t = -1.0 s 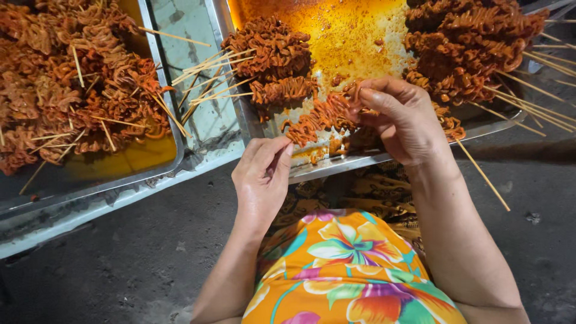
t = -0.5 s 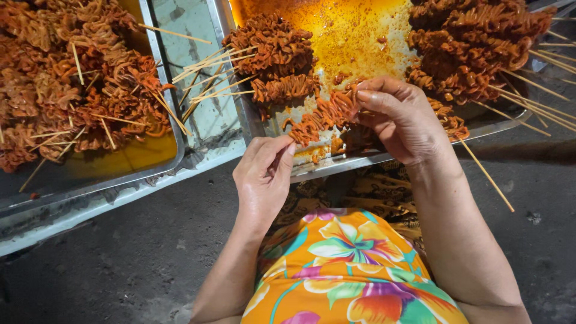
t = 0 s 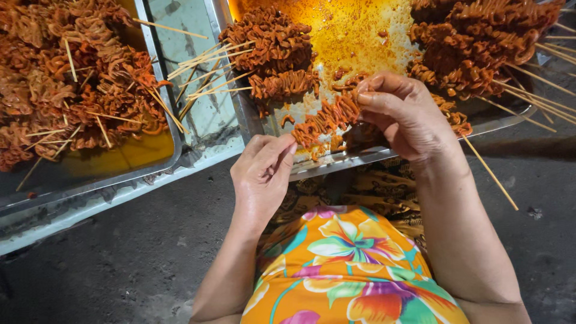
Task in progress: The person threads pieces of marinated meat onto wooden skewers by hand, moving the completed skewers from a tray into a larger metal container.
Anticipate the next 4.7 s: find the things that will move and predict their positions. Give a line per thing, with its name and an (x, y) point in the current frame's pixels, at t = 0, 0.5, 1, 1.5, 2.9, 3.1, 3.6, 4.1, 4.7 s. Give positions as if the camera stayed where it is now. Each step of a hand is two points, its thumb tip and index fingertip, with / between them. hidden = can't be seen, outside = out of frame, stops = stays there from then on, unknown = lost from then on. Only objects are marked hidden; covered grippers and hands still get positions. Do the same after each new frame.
skewer of orange marinated meat: (328, 118) (330, 116) (327, 114) (335, 106) (363, 36) outside hidden hidden hidden
left hand: (294, 148)/(292, 139) (296, 147)/(293, 138) (295, 145)/(292, 137) (298, 145)/(296, 135) (336, 126)/(345, 115) (409, 60)/(420, 56) outside (252, 158)/(250, 145) (244, 118)/(246, 104)
right hand: (368, 97)/(371, 89) (366, 96)/(372, 84) (360, 93)/(361, 83) (329, 122)/(329, 93) (327, 134)/(319, 118) (322, 142)/(321, 120) (309, 154)/(293, 136) (334, 104)/(329, 92) (358, 97)/(358, 76)

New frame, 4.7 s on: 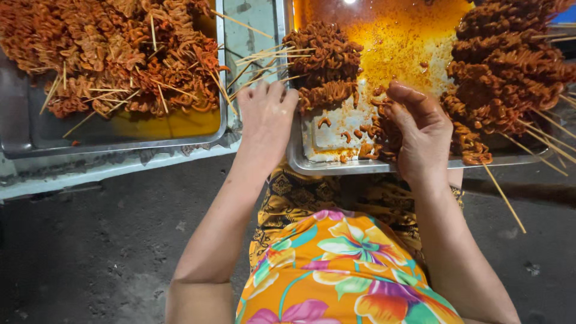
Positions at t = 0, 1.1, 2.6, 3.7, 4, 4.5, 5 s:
skewer of orange marinated meat: (326, 95) (359, 115) (365, 108) (372, 95) (373, 94) (365, 97) (374, 109)
left hand: (288, 108)/(293, 96) (315, 139)/(315, 132) (325, 139)/(327, 130) (330, 135)/(329, 129) (330, 134)/(328, 127) (324, 136)/(327, 130) (329, 139)/(331, 133)
right hand: (393, 107)/(397, 89) (398, 100)/(397, 91) (374, 109)/(375, 91) (344, 125)/(355, 93) (346, 125)/(357, 90) (415, 94)/(404, 85) (416, 83)/(404, 81)

